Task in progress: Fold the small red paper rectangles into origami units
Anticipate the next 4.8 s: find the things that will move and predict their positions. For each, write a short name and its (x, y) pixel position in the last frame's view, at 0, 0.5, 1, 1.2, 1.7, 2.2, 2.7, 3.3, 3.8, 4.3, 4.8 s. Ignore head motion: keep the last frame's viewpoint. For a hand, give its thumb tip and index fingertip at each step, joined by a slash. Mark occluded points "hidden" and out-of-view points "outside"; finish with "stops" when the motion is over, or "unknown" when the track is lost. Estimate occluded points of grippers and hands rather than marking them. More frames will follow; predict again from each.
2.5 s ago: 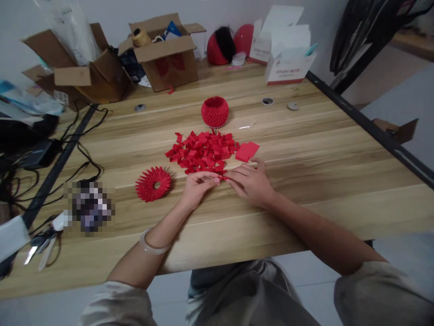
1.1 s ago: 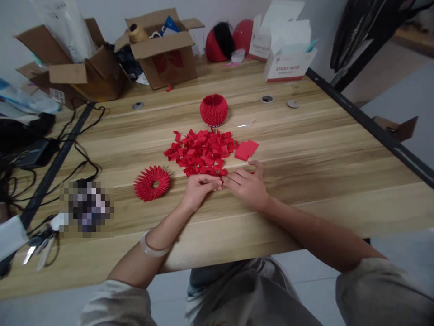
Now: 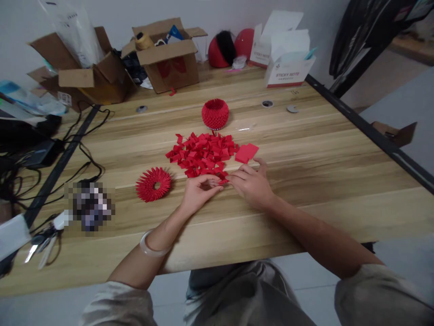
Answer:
chain of nested red origami units: (225, 180) (226, 180) (226, 181) (236, 170) (229, 172) stops
small red paper rectangle: hidden hidden hidden (222, 176) (219, 176) (225, 183) (223, 181) (217, 181) stops
left hand: (223, 189)/(221, 180) (222, 187)/(222, 186) (219, 184)/(219, 185) (215, 179)/(216, 180) (218, 181)/(219, 181) (224, 186)/(221, 184) (219, 186)/(220, 184) (220, 184)/(218, 182) stops
right hand: (231, 179)/(226, 179) (232, 180)/(226, 179) (230, 182)/(227, 181) (234, 174)/(231, 170) (225, 186)/(220, 183) (227, 185)/(228, 190) (227, 191)/(224, 196) (223, 293)/(218, 300) (214, 257)/(204, 259) (228, 186)/(220, 185) (226, 185)/(222, 187)

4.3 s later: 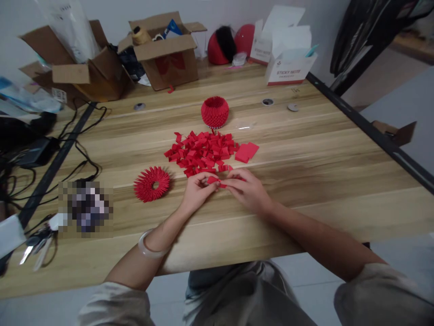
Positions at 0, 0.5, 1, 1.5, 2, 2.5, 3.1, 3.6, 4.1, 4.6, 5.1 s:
small red paper rectangle: (216, 182) (217, 180) (218, 179) (220, 181) (219, 182) (225, 182) (223, 185) (222, 186) stops
right hand: (228, 185)/(220, 184) (226, 185)/(222, 187) (225, 184)/(227, 184) (225, 184)/(229, 182) (224, 185)/(229, 184) (221, 194)/(224, 183) (225, 184)/(226, 184) (229, 187)/(223, 192) (228, 187)/(223, 186) (223, 186)/(224, 187) (222, 188)/(223, 189)

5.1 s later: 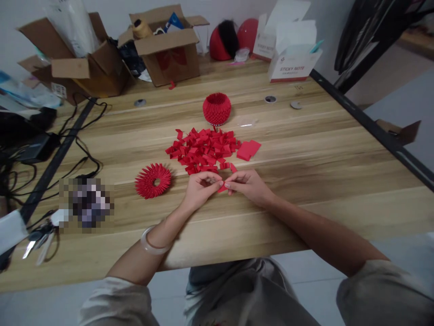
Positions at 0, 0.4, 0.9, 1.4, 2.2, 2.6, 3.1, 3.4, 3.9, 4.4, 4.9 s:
right hand: (224, 185)/(225, 186) (226, 184)/(228, 186) (227, 183)/(229, 179) (227, 180)/(229, 177) (225, 183)/(224, 184) (225, 183)/(226, 185) (226, 182)/(227, 184) (226, 181)/(227, 183) (226, 185)/(231, 186) (230, 186)/(226, 191) (227, 186)/(225, 188)

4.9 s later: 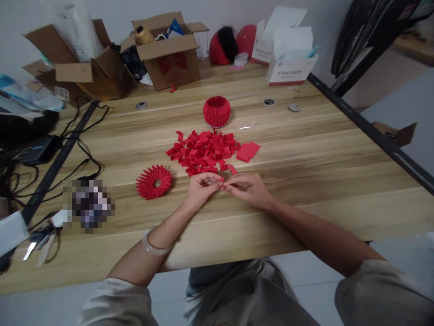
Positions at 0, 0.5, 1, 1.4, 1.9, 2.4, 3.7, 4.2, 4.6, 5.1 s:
left hand: (224, 185)/(222, 180) (224, 183)/(221, 179) (224, 182)/(221, 180) (226, 185)/(222, 183) (224, 183)/(221, 179) (224, 184)/(221, 180) (226, 188)/(227, 182) stops
right hand: (227, 187)/(224, 189) (225, 185)/(225, 186) (226, 179)/(226, 186) (227, 185)/(226, 188) (227, 187)/(226, 191) (225, 186)/(226, 189) (228, 183)/(229, 184) (228, 185)/(232, 180) stops

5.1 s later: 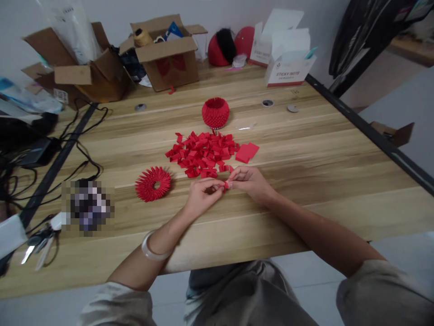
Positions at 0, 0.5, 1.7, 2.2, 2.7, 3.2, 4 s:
left hand: (223, 189)/(227, 187) (225, 190)/(228, 187) (224, 184)/(223, 177) (224, 185)/(220, 185) (225, 188)/(223, 184) (226, 189)/(221, 186) (225, 186)/(219, 184)

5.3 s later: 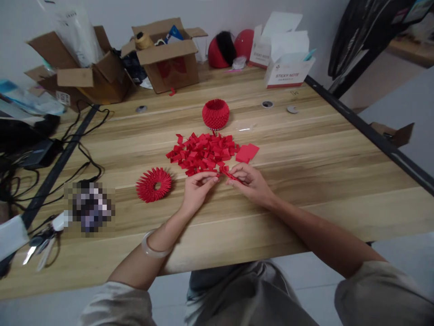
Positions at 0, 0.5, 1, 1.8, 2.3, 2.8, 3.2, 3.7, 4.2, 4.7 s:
chain of nested red origami units: (235, 177) (237, 179) (238, 179) (238, 179) (241, 188) (235, 181) (239, 192) (234, 179) (229, 182) (226, 185)
small red paper rectangle: (217, 176) (218, 177) (220, 177) (222, 179) (222, 179) (224, 180) (224, 182) (221, 180) (221, 182) (222, 185)
left hand: (219, 180)/(217, 175) (219, 180)/(217, 174) (220, 182)/(218, 176) (222, 184)/(219, 179) (223, 184)/(221, 181) (222, 183)/(221, 180) (221, 185)/(223, 182) (223, 184)/(221, 176) (221, 182)/(218, 178) (223, 185)/(220, 181)
right hand: (229, 184)/(232, 176) (231, 180)/(227, 177) (232, 181)/(226, 178) (231, 180)/(228, 179) (229, 179)/(227, 179) (229, 180)/(226, 180) (227, 183)/(225, 184) (228, 182)/(226, 180) (228, 183)/(226, 183) (228, 185)/(226, 187)

